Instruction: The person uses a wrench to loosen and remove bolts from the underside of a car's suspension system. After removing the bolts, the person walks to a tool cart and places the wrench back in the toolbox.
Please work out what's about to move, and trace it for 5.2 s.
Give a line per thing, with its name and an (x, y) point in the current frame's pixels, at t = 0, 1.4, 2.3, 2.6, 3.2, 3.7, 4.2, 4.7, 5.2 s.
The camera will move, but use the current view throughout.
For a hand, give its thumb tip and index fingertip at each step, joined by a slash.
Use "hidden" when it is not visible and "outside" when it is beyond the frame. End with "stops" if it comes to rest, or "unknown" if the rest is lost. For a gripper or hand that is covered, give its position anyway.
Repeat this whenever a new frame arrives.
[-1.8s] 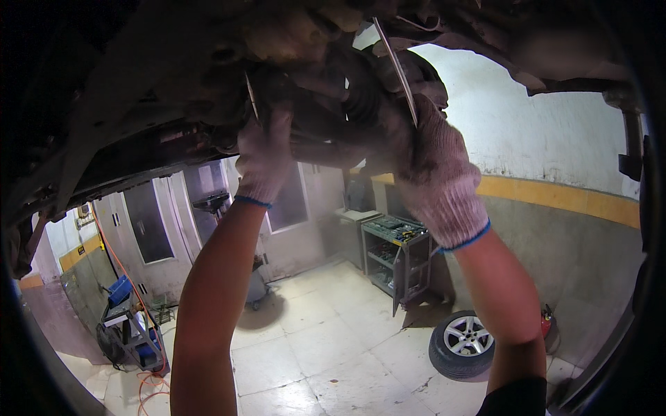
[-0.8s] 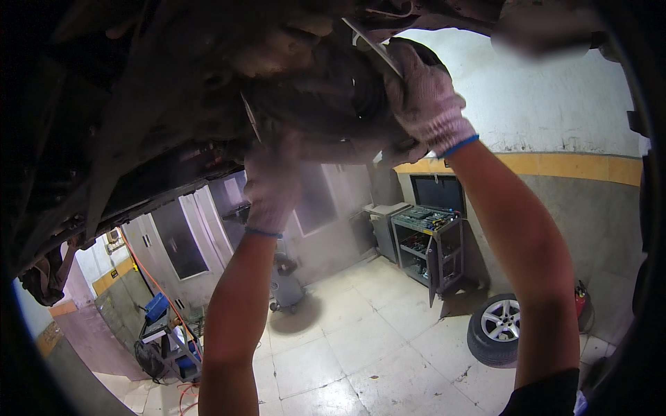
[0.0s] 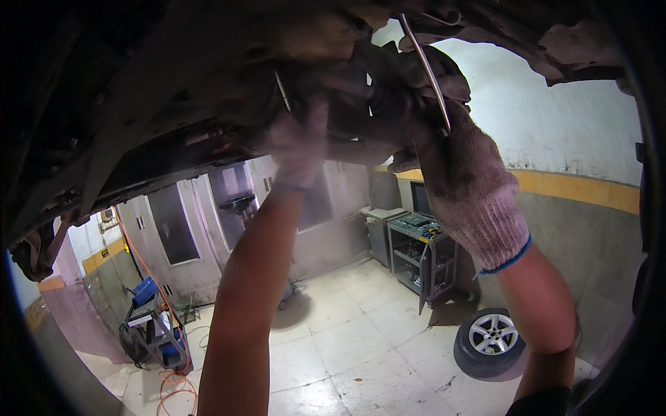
long silver combination wrench: (436, 88) (422, 81) (428, 85) (431, 93) (436, 82) (441, 55) (443, 78) (457, 67) (438, 72)
slim metal wrench: (287, 105) (285, 108) (278, 110) (280, 105) (290, 103) (290, 121) (295, 106) (306, 110) (287, 116)
left hand: (324, 97)/(300, 99) (324, 102)/(307, 114) (320, 112)/(299, 117) (317, 100)/(295, 110) (326, 103)/(309, 114) (322, 125)/(307, 147) (324, 99)/(309, 115) (332, 116)/(307, 125) (317, 123)/(305, 133)
right hand: (415, 133)/(424, 108) (417, 137)/(427, 107) (421, 126)/(432, 100) (422, 144)/(428, 127) (411, 125)/(420, 102) (414, 74)/(423, 47) (418, 123)/(421, 105) (434, 97)/(443, 81) (417, 98)/(420, 66)

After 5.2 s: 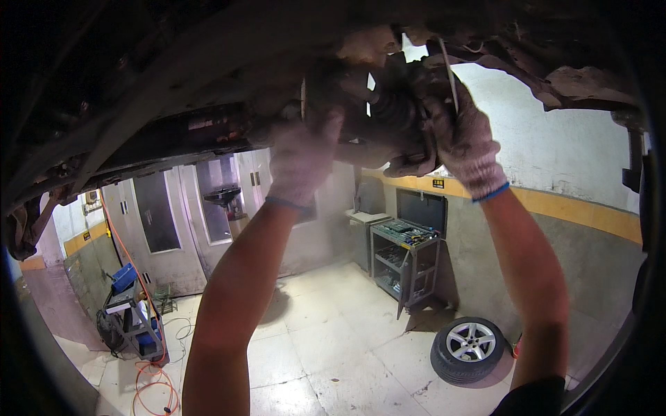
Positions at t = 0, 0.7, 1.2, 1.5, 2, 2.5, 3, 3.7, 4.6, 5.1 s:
long silver combination wrench: (454, 88) (441, 94) (442, 91) (428, 99) (432, 76) (428, 98) (443, 83) (413, 64) (395, 65) (412, 96)
slim metal wrench: (303, 110) (300, 104) (291, 110) (289, 101) (285, 111) (288, 100) (285, 111) (278, 121) (264, 117) (271, 104)
left hand: (334, 121)/(318, 129) (337, 109)/(314, 119) (330, 119)/(306, 125) (334, 98)/(302, 102) (328, 124)/(309, 125) (338, 97)/(298, 105) (326, 119)/(308, 126) (316, 122)/(302, 131) (309, 123)/(289, 128) (316, 115)/(305, 87)
right hand: (432, 110)/(438, 81) (428, 134)/(441, 112) (427, 109)/(436, 82) (419, 137)/(429, 120) (420, 90)/(433, 67) (424, 137)/(434, 123) (422, 101)/(435, 80) (425, 84)/(426, 75) (415, 76)/(419, 63) (415, 148)/(415, 143)

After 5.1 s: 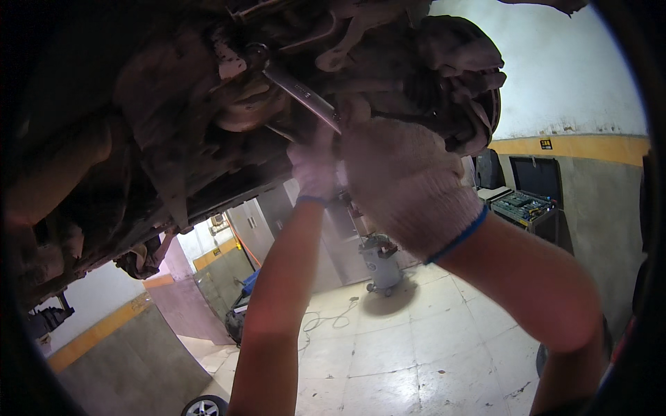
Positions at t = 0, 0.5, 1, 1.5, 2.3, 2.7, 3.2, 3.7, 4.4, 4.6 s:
long silver combination wrench: (325, 112) (350, 86) (345, 104) (345, 74) (339, 82) (335, 97) (338, 72) (343, 86) (337, 180) (346, 184)
slim metal wrench: (289, 138) (289, 147) (293, 142) (284, 152) (283, 146) (282, 146) (279, 151) (290, 141) (287, 144) (290, 147)
left hand: (330, 132)/(315, 110) (332, 139)/(318, 145) (326, 131)/(324, 139) (325, 147)/(317, 150) (325, 145)/(313, 130) (329, 153)/(315, 145) (324, 146)/(315, 150) (330, 128)/(316, 140) (329, 150)/(321, 141) (323, 155)/(321, 151)
right hand: (343, 162)/(359, 150) (374, 105)/(385, 83) (370, 136)/(365, 127) (371, 76)/(371, 54) (378, 76)/(382, 71) (366, 120)/(378, 103) (374, 81)/(379, 62) (369, 97)/(379, 74) (364, 204)/(363, 180) (334, 186)/(332, 155)

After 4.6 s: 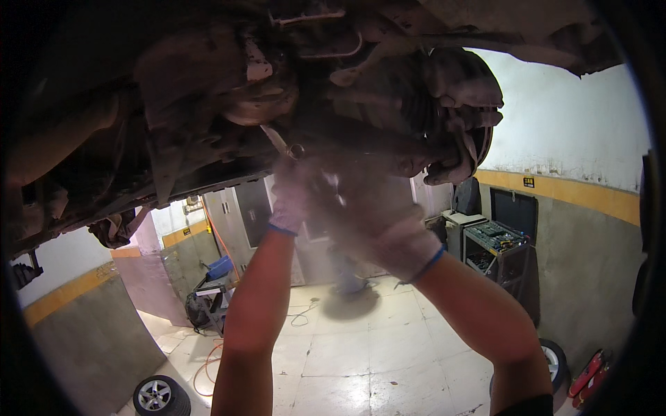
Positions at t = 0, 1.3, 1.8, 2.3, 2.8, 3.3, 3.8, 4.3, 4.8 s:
long silver combination wrench: (328, 191) (326, 214) (330, 204) (331, 204) (328, 204) (318, 204) (324, 179) (317, 157) (348, 104)
slim metal wrench: (281, 146) hidden (297, 141) (296, 139) (291, 139) (280, 147) (270, 142) (270, 143) (264, 151)
left hand: (311, 159)/(309, 154) (318, 153)/(315, 156) (319, 150)/(316, 150) (321, 152)/(314, 153) (320, 152)/(321, 157) (307, 156)/(303, 159) (301, 142)/(298, 145) (302, 140)/(296, 147) (299, 159)/(293, 154)

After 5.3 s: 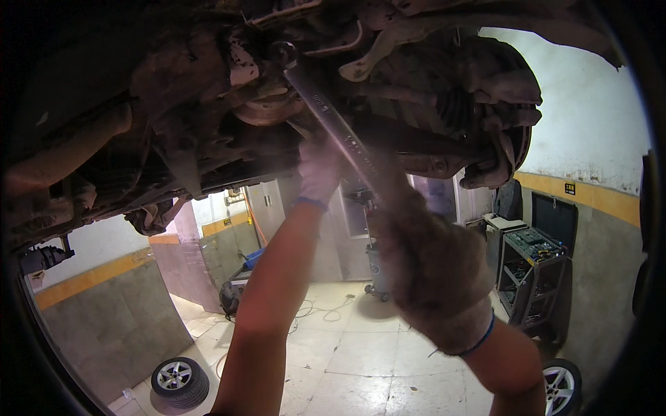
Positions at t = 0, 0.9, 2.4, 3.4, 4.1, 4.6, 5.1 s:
long silver combination wrench: (352, 146) (362, 128) (371, 99) (372, 102) (374, 88) (349, 152) (374, 101)
slim metal wrench: (305, 134) (302, 135) (299, 141) (303, 140) (300, 149) (308, 133) (306, 142)
left hand: (343, 133)/(331, 136) (343, 135)/(320, 135) (335, 148)/(325, 141) (338, 137)/(322, 144) (338, 141)/(328, 156) (351, 134)/(337, 138) (343, 141)/(325, 144)
right hand: (376, 223)/(380, 162) (397, 191)/(390, 153) (418, 149)/(406, 110) (410, 156)/(405, 112) (423, 135)/(405, 104) (376, 222)/(384, 182) (412, 154)/(405, 112)

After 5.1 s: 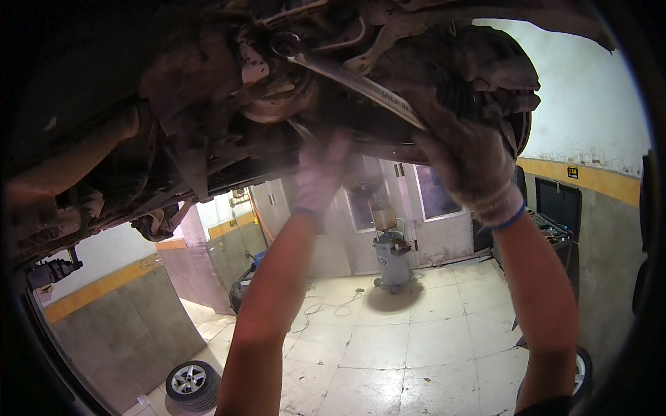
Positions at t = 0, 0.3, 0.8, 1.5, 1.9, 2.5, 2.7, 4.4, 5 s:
long silver combination wrench: (376, 93) (354, 144) (380, 89) (367, 194) (378, 186) (387, 191) (379, 193) stops
slim metal wrench: (309, 137) (311, 130) (308, 141) (319, 137) (341, 126) (339, 119) (331, 130) hidden (338, 116)
left hand: (346, 135)/(329, 138) (349, 125)/(345, 132) (339, 133)/(326, 150) (340, 149)/(339, 142) (359, 145)/(357, 144) (358, 137)/(363, 134) (346, 135)/(349, 131) (348, 136)/(353, 136) (352, 139)/(360, 139)
right hand: (416, 143)/(406, 102) (387, 215)/(393, 171) (416, 128)/(412, 88) (385, 226)/(386, 196) (348, 75)/(331, 36) (327, 42)/(317, 19) (282, 38)/(283, 32) (377, 11)/outside (429, 17)/(366, 22)

